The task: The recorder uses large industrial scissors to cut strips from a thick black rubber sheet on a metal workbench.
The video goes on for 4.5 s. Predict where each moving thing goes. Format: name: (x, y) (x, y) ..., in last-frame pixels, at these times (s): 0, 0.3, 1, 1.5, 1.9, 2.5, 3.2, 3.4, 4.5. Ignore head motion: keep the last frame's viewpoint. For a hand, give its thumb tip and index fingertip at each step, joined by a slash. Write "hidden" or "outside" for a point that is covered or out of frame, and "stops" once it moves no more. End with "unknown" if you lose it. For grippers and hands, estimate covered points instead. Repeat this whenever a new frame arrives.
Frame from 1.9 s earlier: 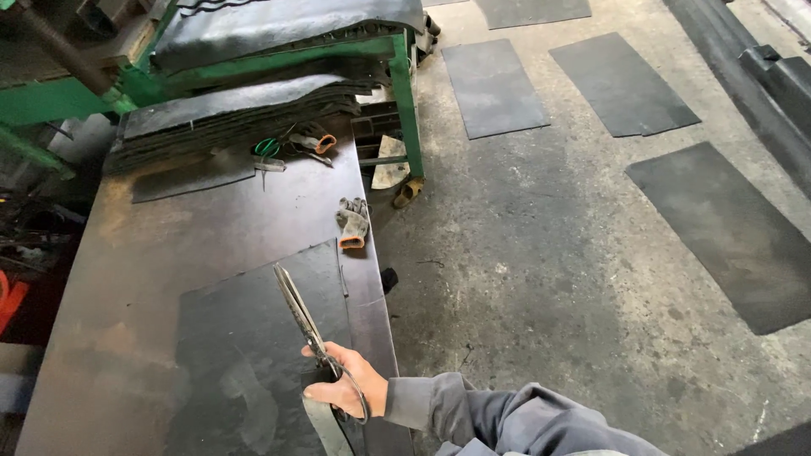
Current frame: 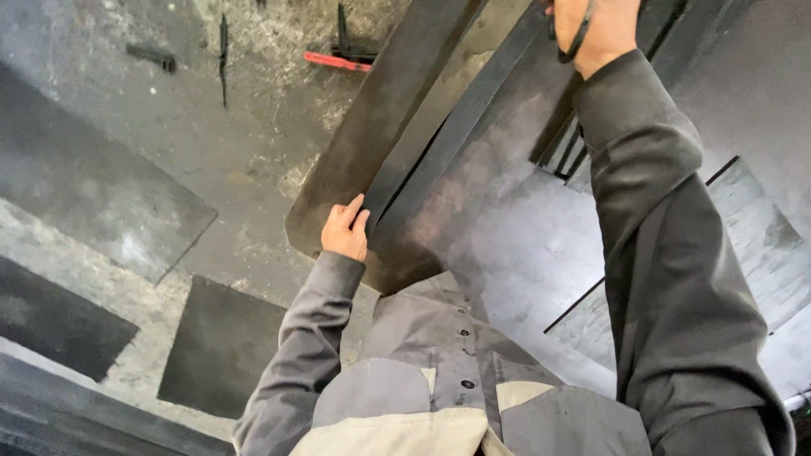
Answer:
large metal scissors: hidden hidden outside (533, 289) (530, 321) (536, 342) (468, 327) (467, 323) (481, 286)
large black rubber sheet: (735, 247) (735, 247) (735, 247) (735, 247) (735, 247) (672, 302) (653, 292) (644, 300) (647, 297)
black rubber strip: (433, 111) (438, 89) (408, 80) (429, 76) stops
left hand: (367, 212)/(362, 196) (365, 214)/(360, 197) (354, 219)/(343, 205) (415, 218)/(401, 196) (494, 241)/(482, 228) (543, 189)/(518, 192) (471, 238)/(464, 235) (475, 240)/(469, 239) (483, 246)/(477, 246)

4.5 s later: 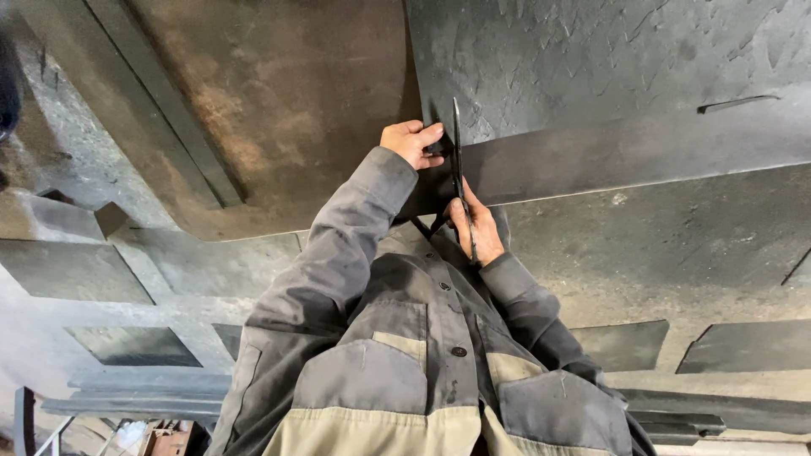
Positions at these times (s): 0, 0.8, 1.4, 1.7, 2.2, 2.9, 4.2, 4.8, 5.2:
large metal scissors: (459, 175) (453, 169) (455, 171) (454, 159) (449, 158) (446, 112) (450, 81) (450, 25) (454, 25)
large black rubber sheet: (596, 44) (607, 33) (601, 20) (602, 19) (619, 9) outside outside outside outside
black rubber strip: hidden (435, 135) (436, 145) (439, 147) (431, 139) (437, 131) (439, 115) (444, 92) (442, 71)
left hand: (439, 127)/(440, 130) (438, 135)/(437, 142) (430, 129)/(436, 137) (429, 134)/(436, 140) (429, 117)/(429, 131) (426, 110)/(433, 119) (428, 41)/(429, 61) (431, 40)/(439, 56) outside
right hand: (452, 203)/(458, 175) (447, 204)/(461, 171) (449, 204)/(466, 164) (444, 191)/(461, 151) (444, 191)/(458, 154) (439, 160)/(453, 119) (440, 146)/(460, 96) (437, 104)/(456, 47) (439, 101)/(459, 47)

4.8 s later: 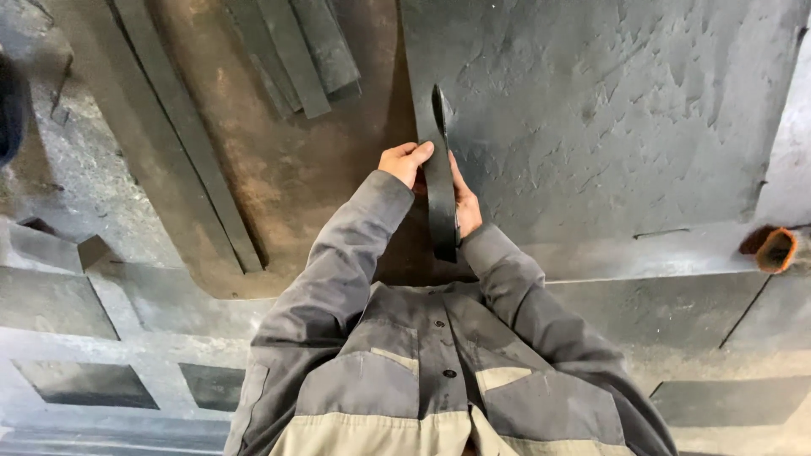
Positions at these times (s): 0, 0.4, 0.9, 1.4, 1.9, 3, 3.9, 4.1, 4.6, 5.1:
large metal scissors: (446, 137) (449, 137) (452, 104) (450, 113) (442, 52) (442, 45) (456, 46) (482, 58) (371, 217) (181, 143)
large black rubber sheet: (602, 108) (609, 94) (621, 84) (622, 76) (618, 70) (619, 63) (606, 101) stops
black rubber strip: (437, 184) (437, 167) (442, 147) (437, 136) (439, 118) (421, 100) (459, 111) (454, 149) (439, 218) (318, 175)
left hand: (429, 145)/(435, 156) (428, 94)/(429, 106) (435, 103)/(441, 113) (423, 53)/(426, 70) (426, 63)/(431, 76) (417, 20)/(421, 36) (440, 51)/(448, 57) (430, 102)/(444, 96) (383, 305)/(386, 279) (320, 284)/(320, 274)
right hand: (432, 194)/(449, 152) (434, 192)/(452, 152) (433, 165)/(453, 118) (436, 158)/(453, 116) (426, 123)/(444, 75) (436, 84)/(442, 40) (454, 83)/(447, 51) (489, 82)/(471, 88) (365, 256)/(361, 183) (173, 145)/(165, 125)

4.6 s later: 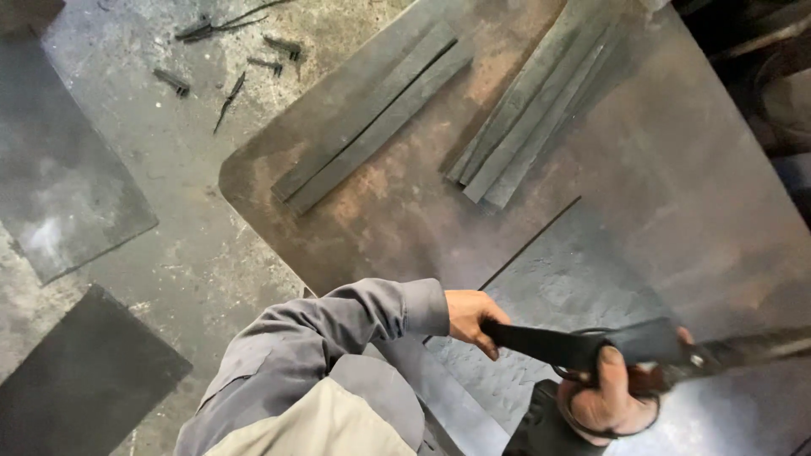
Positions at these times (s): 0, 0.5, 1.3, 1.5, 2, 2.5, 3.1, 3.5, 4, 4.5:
large metal scissors: (691, 364) (641, 205) (543, 128) (540, 102) (523, 234) (476, 379) (459, 379) (432, 404) (454, 383) (454, 375)
large black rubber sheet: (558, 317) (558, 317) (558, 317) (558, 317) (558, 317) (558, 317) (557, 359) (551, 391) (563, 412) (568, 407)
black rubber strip: (558, 347) (503, 230) (446, 162) (443, 155) (438, 144) stops
left hand: (496, 361)/(502, 345) (367, 262)/(373, 256) (347, 226)/(345, 214) (344, 234)/(340, 223) (345, 208)/(330, 185) (449, 266)/(444, 261) (439, 296)/(440, 294) (446, 316)/(439, 308) (463, 332)/(458, 330) (467, 334)/(462, 336)
right hand: (630, 361)/(688, 339) (623, 191)/(645, 189) (538, 98)/(547, 101) (523, 89)/(543, 79) (500, 234)/(518, 232) (480, 373)/(476, 366) (442, 395)/(443, 381) (426, 422)/(425, 403) (446, 398)/(445, 379) (447, 388)/(445, 371)

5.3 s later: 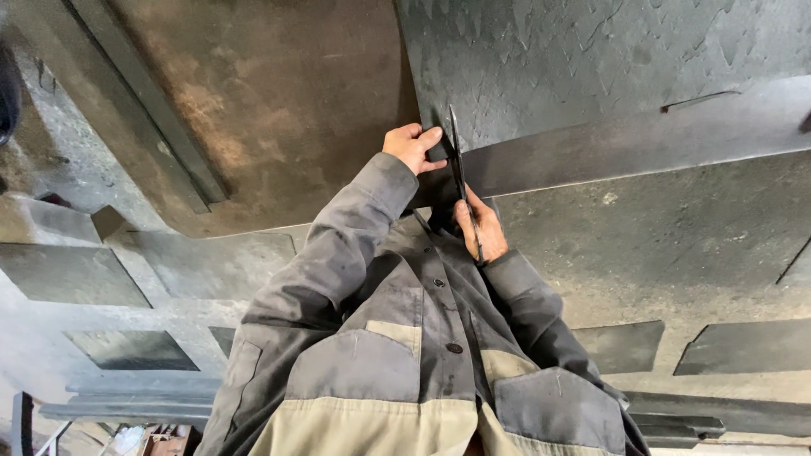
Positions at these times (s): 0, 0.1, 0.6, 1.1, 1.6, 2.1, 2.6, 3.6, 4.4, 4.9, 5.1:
large metal scissors: (460, 177) (459, 177) (456, 178) (456, 144) (449, 151) (442, 103) (446, 104) (449, 49) outside outside outside
large black rubber sheet: (583, 51) (583, 49) (590, 50) (597, 27) (605, 23) outside outside outside outside outside outside
black rubber strip: hidden hidden (436, 149) (439, 135) (433, 134) (438, 134) (434, 121) (440, 94) (438, 49) (441, 22) (441, 14)
left hand: (436, 129)/(441, 134) (437, 130)/(441, 135) (438, 131)/(442, 135) (432, 124)/(439, 132) (429, 120)/(434, 129) (427, 95)/(433, 104) (427, 86)/(431, 95) (430, 37)/(436, 51) (426, 6)/(432, 20) outside outside
right hand: (457, 205)/(459, 182) (456, 205)/(458, 182) (447, 206)/(454, 185) (447, 177)/(461, 135) (444, 178)/(456, 140) (441, 151)/(452, 109) (441, 157)/(456, 110) (441, 116)/(459, 66) (434, 73)/(454, 16) (432, 46)/outside (425, 34)/outside

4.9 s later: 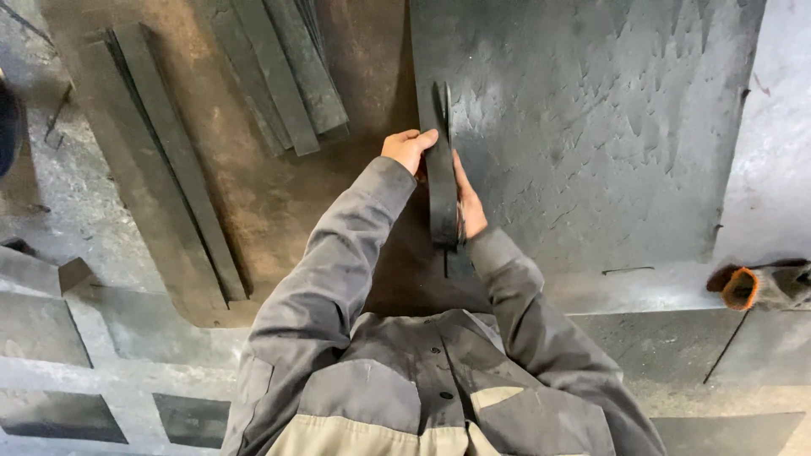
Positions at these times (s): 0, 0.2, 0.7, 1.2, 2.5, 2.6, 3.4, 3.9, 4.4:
large metal scissors: (450, 142) (452, 135) (447, 140) (450, 104) (443, 74) (444, 72) (451, 73) (458, 49) (394, 169)
large black rubber sheet: (589, 127) (593, 124) (589, 121) (598, 126) (600, 111) (602, 109) (598, 116) stops
black rubber strip: (440, 177) (441, 174) (435, 173) (442, 152) (421, 130) (422, 132) (425, 129) (430, 111) (378, 250)
left hand: (433, 130)/(435, 140) (435, 130)/(440, 140) (432, 107)/(437, 120) (431, 101)/(436, 112) (418, 63)/(429, 74) (417, 63)/(430, 73) (420, 61)/(429, 71) (417, 56)/(425, 61) (369, 267)/(382, 261)
right hand: (433, 197)/(452, 151) (430, 191)/(448, 145) (434, 187)/(452, 149) (432, 159)/(449, 117) (427, 111)/(443, 68) (431, 105)/(444, 64) (435, 96)/(444, 61) (460, 88)/(458, 56) (386, 226)/(386, 156)

